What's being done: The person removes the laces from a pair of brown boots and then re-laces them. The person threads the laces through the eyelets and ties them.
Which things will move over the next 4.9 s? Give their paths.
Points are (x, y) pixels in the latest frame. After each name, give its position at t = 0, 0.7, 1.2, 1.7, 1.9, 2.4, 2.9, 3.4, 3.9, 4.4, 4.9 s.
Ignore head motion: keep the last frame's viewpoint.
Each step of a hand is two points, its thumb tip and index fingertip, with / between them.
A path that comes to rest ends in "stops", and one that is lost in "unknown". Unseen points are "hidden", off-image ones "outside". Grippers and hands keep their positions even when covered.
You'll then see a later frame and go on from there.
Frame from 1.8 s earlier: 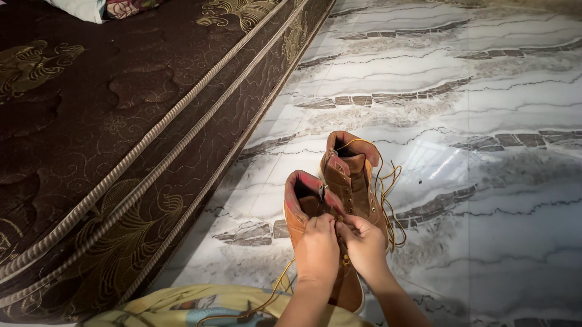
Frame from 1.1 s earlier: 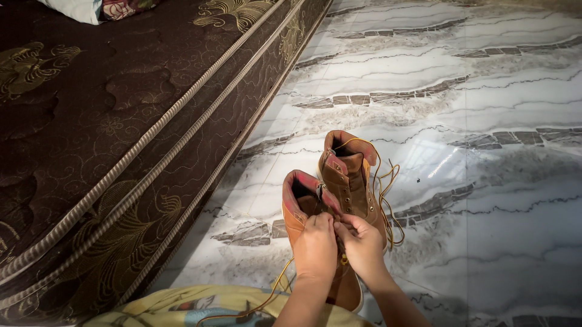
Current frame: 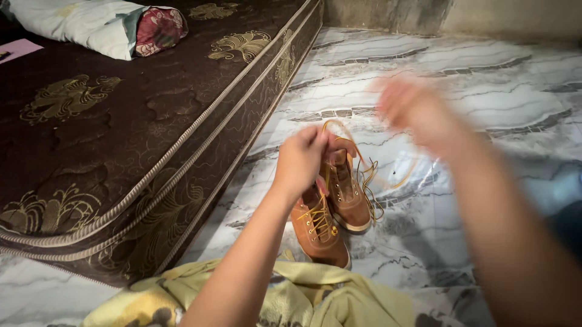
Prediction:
brown leather boot: (317, 220) (316, 215) (313, 214) (313, 214) (313, 214) (315, 209) (313, 207) (313, 205) (317, 206) (317, 207) (306, 206)
yellow bootlace: (335, 125) (343, 175) (362, 137) (327, 178) (330, 197) (325, 214) (335, 192) (338, 190) (336, 186) (333, 184) (307, 211)
left hand: (326, 135)/(334, 146) (322, 191)/(331, 160) (327, 165)/(331, 172) (327, 189)/(330, 175) (301, 206)/(297, 201) (310, 199)/(305, 207) (302, 207)/(303, 207) (303, 204)/(305, 206) (307, 204)/(307, 205) (306, 202)/(306, 204) (294, 200)/(298, 200)
right hand: (383, 114)/(374, 115) (344, 158)/(325, 153) (336, 119)/(329, 126) (339, 157)/(330, 162) (343, 182)/(340, 175) (322, 198)/(316, 192) (308, 200)/(307, 199) (309, 198)/(311, 192) (315, 199)/(315, 194) (318, 198)/(315, 192) (304, 191)/(303, 188)

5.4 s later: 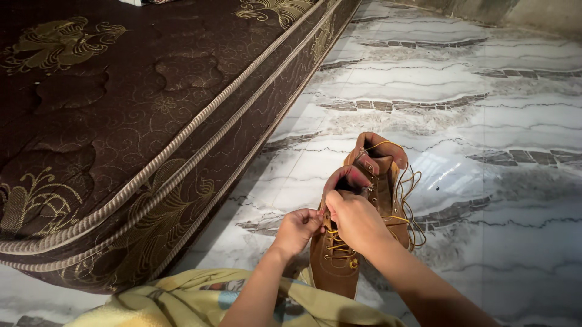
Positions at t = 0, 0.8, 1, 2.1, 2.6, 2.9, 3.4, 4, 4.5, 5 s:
brown leather boot: (337, 234) (350, 266) (350, 277) (338, 232) (336, 233) (336, 237) (338, 238) (339, 234) (340, 235) (339, 239)
yellow bootlace: (338, 240) (367, 180) (354, 139) (287, 289) (333, 266) (323, 256) (323, 238) (325, 243) (325, 238) (326, 248)
left hand: (321, 217)/(324, 219) (303, 85)/(303, 81) (346, 156)/(334, 125) (142, 215)/(176, 250) (321, 249)/(307, 231) (311, 232)/(310, 233) (300, 228)/(298, 233) (316, 239)/(312, 238) (316, 230)/(313, 232) (319, 239)/(319, 234)
right hand: (336, 211)/(338, 207) (333, 170)/(337, 186) (343, 157)/(347, 176) (326, 241)/(338, 242) (342, 259)/(358, 251) (327, 269)/(360, 235) (335, 265)/(357, 237) (356, 229)/(357, 233) (347, 229)/(355, 231) (335, 220)/(341, 216)

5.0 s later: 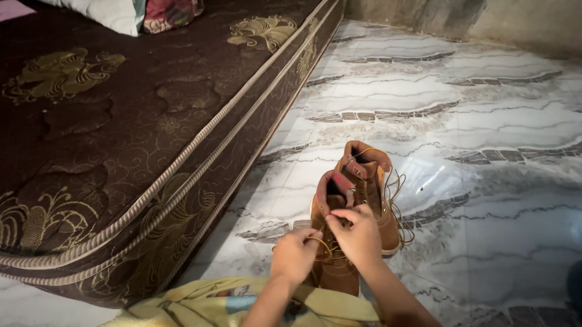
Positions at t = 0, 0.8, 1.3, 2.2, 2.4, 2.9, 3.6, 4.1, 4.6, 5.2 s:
yellow bootlace: (324, 243) (322, 236) (328, 240) (341, 233) (353, 209) (305, 189) (412, 150) (397, 203) (334, 257) (316, 264)
left hand: (317, 235)/(316, 231) (313, 235)/(311, 233) (326, 218)/(321, 208) (349, 207)/(346, 197) (349, 185)/(354, 177) (307, 106)/(320, 97) (323, 222)/(328, 231) (285, 286)/(291, 280) (324, 219)/(333, 216) (316, 229)/(319, 227)
right hand: (329, 218)/(335, 214) (344, 217)/(353, 213) (345, 227)/(342, 209) (345, 225)/(342, 210) (333, 211)/(332, 197) (346, 174)/(346, 186) outside outside/(579, 56) (353, 215)/(342, 221) (321, 234)/(313, 227)

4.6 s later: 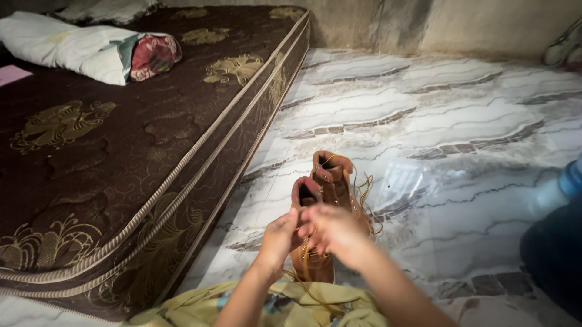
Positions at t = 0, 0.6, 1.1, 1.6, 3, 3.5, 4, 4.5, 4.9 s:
brown leather boot: (311, 232) (311, 232) (312, 232) (310, 226) (299, 243) (304, 244) (309, 238) (314, 229) (312, 238)
yellow bootlace: (307, 250) (297, 262) (291, 246) (302, 228) (343, 82) (329, 149) (328, 197) (354, 184) (337, 190)
left hand: (295, 218)/(304, 216) (293, 231)/(297, 230) (292, 221)/(296, 223) (296, 210)/(296, 208) (305, 180)/(309, 186) (306, 180)/(311, 173) (284, 225)/(298, 207) (287, 220)/(298, 204) (289, 217)/(300, 206)
right hand: (316, 210)/(308, 216) (299, 235)/(292, 230) (300, 220)/(309, 218) (305, 212)/(305, 203) outside (313, 171)/(307, 176) (344, 171)/(351, 178) (372, 158)/(372, 164) (361, 160)/(360, 166)

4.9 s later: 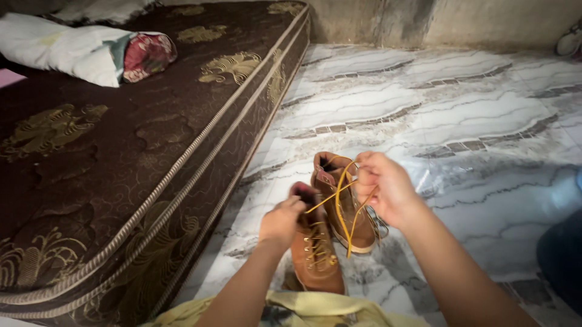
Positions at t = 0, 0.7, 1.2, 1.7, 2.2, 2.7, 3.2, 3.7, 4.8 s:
yellow bootlace: (339, 193) (353, 226) (338, 242) (332, 233) (324, 227) (300, 146) (277, 109) (294, 102) (289, 160)
left hand: (289, 218)/(301, 207) (307, 203)/(309, 197) (315, 210)/(313, 204) (313, 207)/(313, 204) (310, 207)/(311, 204) (274, 105)/(275, 108) (283, 177)/(277, 157) (304, 221)/(312, 197) (298, 206)/(299, 204)
right hand: (366, 161)/(364, 167) (372, 196)/(377, 202) (336, 205)/(332, 206) (328, 205)/(333, 195) (322, 207)/(323, 194) (303, 193)/(300, 189) (288, 111)/(297, 134) (297, 114)/(303, 141) (291, 135)/(282, 154)

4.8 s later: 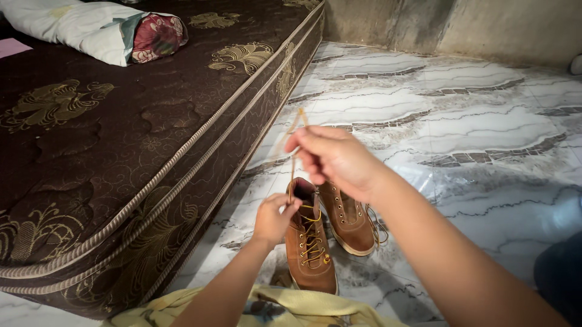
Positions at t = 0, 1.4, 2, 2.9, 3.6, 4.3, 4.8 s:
yellow bootlace: (295, 159) (309, 243) (310, 226) (308, 234) (306, 235) (267, 221) (308, 221)
left hand: (299, 207)/(300, 204) (292, 259)/(294, 253) (298, 208)/(292, 210) (289, 216)/(293, 216) (287, 209)/(290, 212) (208, 242)/(208, 241) (275, 221)/(265, 207)
right hand: (301, 133)/(291, 152) (326, 234)/(316, 235) (302, 195)/(304, 196) (295, 207)/(300, 206) (294, 204)/(295, 203) (317, 200)/(305, 191) (314, 196)/(322, 191)

